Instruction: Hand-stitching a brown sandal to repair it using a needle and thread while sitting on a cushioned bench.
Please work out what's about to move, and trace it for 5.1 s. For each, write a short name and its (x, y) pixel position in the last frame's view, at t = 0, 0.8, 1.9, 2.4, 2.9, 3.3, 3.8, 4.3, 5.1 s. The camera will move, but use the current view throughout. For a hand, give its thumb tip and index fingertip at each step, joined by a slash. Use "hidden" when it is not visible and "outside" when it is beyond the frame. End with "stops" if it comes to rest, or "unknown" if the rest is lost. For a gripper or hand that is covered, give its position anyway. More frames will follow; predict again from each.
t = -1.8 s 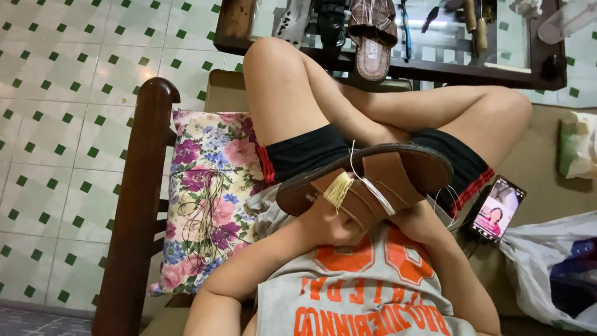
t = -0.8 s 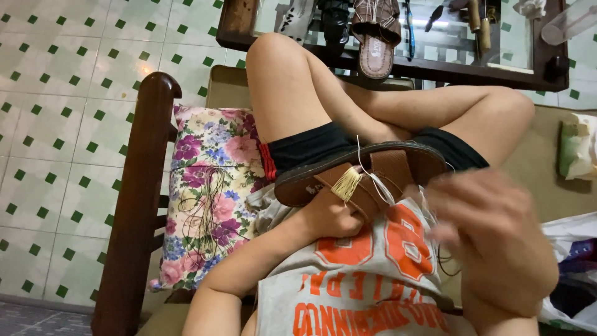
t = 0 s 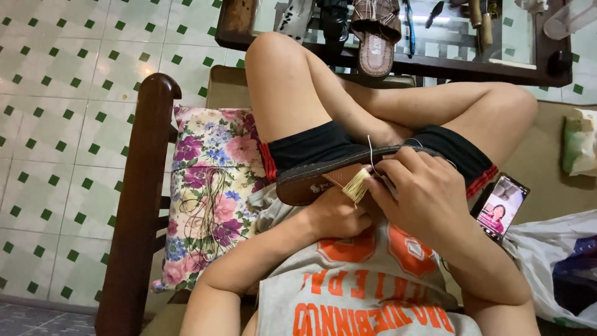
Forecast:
brown leather sandal: (353, 175) (362, 174) (359, 171) (356, 163) (321, 135) (330, 137) (326, 135) (365, 169) (373, 184)
white stitching thread: (392, 173) (427, 189) (450, 181) (441, 175) (413, 169) (427, 179) (402, 173) (465, 132) (406, 207)
left hand: (371, 210)/(362, 216) (368, 203)/(384, 196) (379, 202)/(377, 203) (377, 193)/(367, 198) (329, 160)/(323, 168) (337, 159)/(339, 154) (336, 159)/(329, 170) (365, 192)/(379, 193) (375, 208)/(367, 217)
right hand: (366, 173)/(381, 170) (457, 179)/(461, 186) (395, 195)/(395, 192) (387, 206)/(405, 180) (489, 181)/(488, 180) (437, 182)/(444, 166) (435, 198)/(425, 202) (511, 106)/(482, 121) (388, 175)/(388, 173)

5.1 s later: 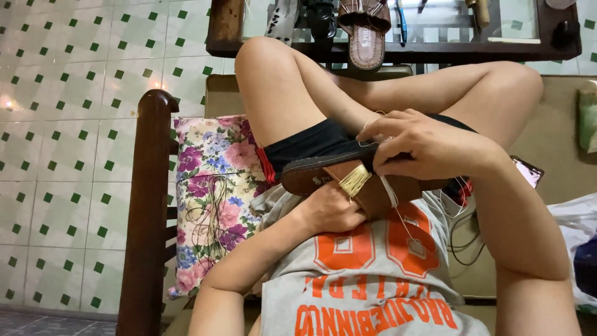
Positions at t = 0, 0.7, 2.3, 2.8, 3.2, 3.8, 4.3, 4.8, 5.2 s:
brown leather sandal: (364, 181) (365, 174) (376, 166) (379, 165) (379, 164) (376, 169) (376, 168) (371, 164) (376, 160)
white stitching thread: (396, 203) (390, 192) (242, 159) (239, 175) (237, 189) (231, 220) (228, 221) (229, 200) (202, 211)
left hand: (370, 205)/(363, 215) (364, 190)/(354, 192) (132, 158)/(136, 157) unknown
right hand: (376, 172)/(377, 170) (369, 160)/(377, 160) (385, 143)/(385, 143) (390, 143)/(388, 141) (392, 140)/(391, 138) (389, 149)/(392, 144) (385, 149)/(388, 146) (381, 141)/(383, 140) (384, 139)/(385, 138)

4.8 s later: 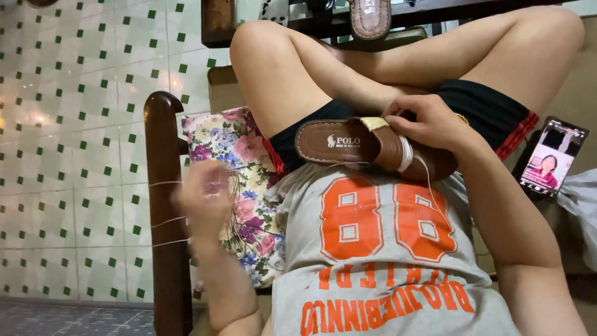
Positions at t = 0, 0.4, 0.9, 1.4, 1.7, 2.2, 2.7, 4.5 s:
brown leather sandal: (376, 147) (381, 141) (384, 144) (386, 143) (388, 139) (389, 139) (385, 141) (371, 142)
white stitching thread: (229, 201) (203, 214) (206, 216) (205, 214) (205, 216) (213, 212) (204, 213) (406, 170)
left hand: (222, 170)/(226, 164) (380, 161)/(375, 145) (387, 160)/(390, 131) (390, 166)/(389, 140) (385, 169)/(387, 137) (380, 167)/(390, 148) (384, 169)/(385, 143) (378, 164)/(363, 161)
right hand: (385, 120)/(387, 119) (390, 117)/(391, 116) (430, 150)/(425, 142) (410, 160)/(407, 153) (408, 151)/(404, 153) (415, 151)/(413, 156) (407, 167)/(415, 163) (569, 80)/outside

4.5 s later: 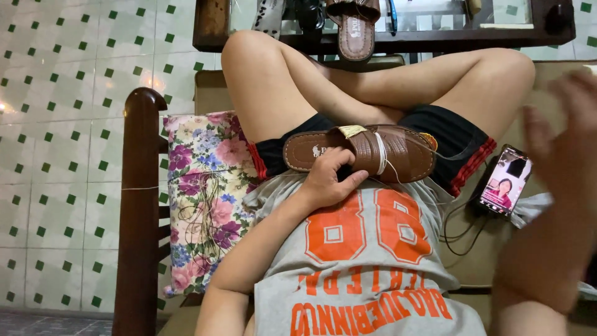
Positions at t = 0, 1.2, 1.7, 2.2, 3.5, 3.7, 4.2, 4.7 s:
white stitching thread: (396, 175) (443, 153) (443, 153) (450, 162) hidden (451, 156) (445, 150) (444, 151)
right hand: (528, 110)/(551, 79) (469, 172)/(464, 153) (378, 180)/(379, 182) (531, 143)/(531, 135) unknown

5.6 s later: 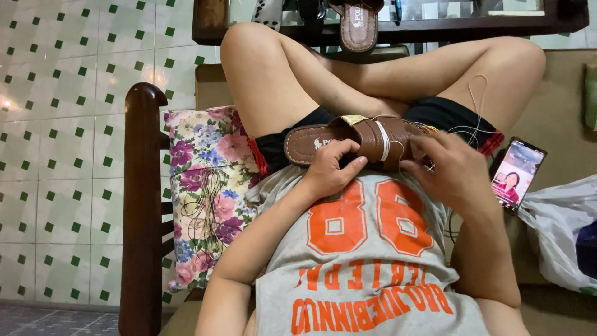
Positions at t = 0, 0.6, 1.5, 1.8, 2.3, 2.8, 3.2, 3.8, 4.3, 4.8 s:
white stitching thread: (463, 135) (462, 140) (463, 140) (464, 140) (466, 140) (466, 139) (463, 140) (464, 141) (464, 141) (337, 159)
left hand: (363, 160)/(359, 155) (363, 158)/(360, 154) (365, 159)/(361, 154) (364, 159)/(362, 155) (366, 159)/(362, 155) (367, 178)/(360, 172) (364, 196)/(357, 192) (339, 178)/(343, 176) (341, 183)/(339, 182) (321, 175)/(323, 177)
right hand: (407, 160)/(416, 138) (380, 166)/(387, 137) (385, 158)/(387, 140) (388, 157)/(390, 146) (393, 154)/(392, 147) (409, 144)/(408, 126) (411, 172)/(410, 149) (409, 172)/(417, 155) (411, 170)/(417, 155) (412, 156)/(417, 141)

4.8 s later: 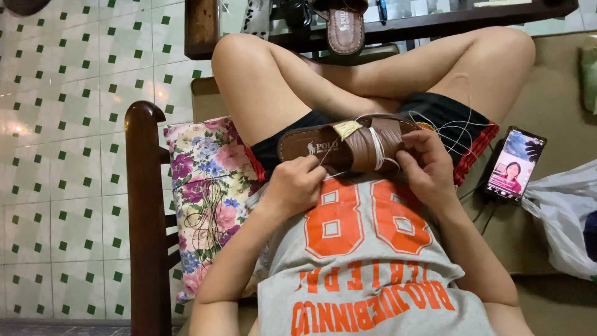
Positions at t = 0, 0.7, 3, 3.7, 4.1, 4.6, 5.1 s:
white stitching thread: (328, 161) (266, 156) (461, 190) hidden hidden (267, 155) (324, 131)
left hand: (314, 178)/(316, 179) (144, 205)/(133, 182) (417, 142)/(416, 144) unknown

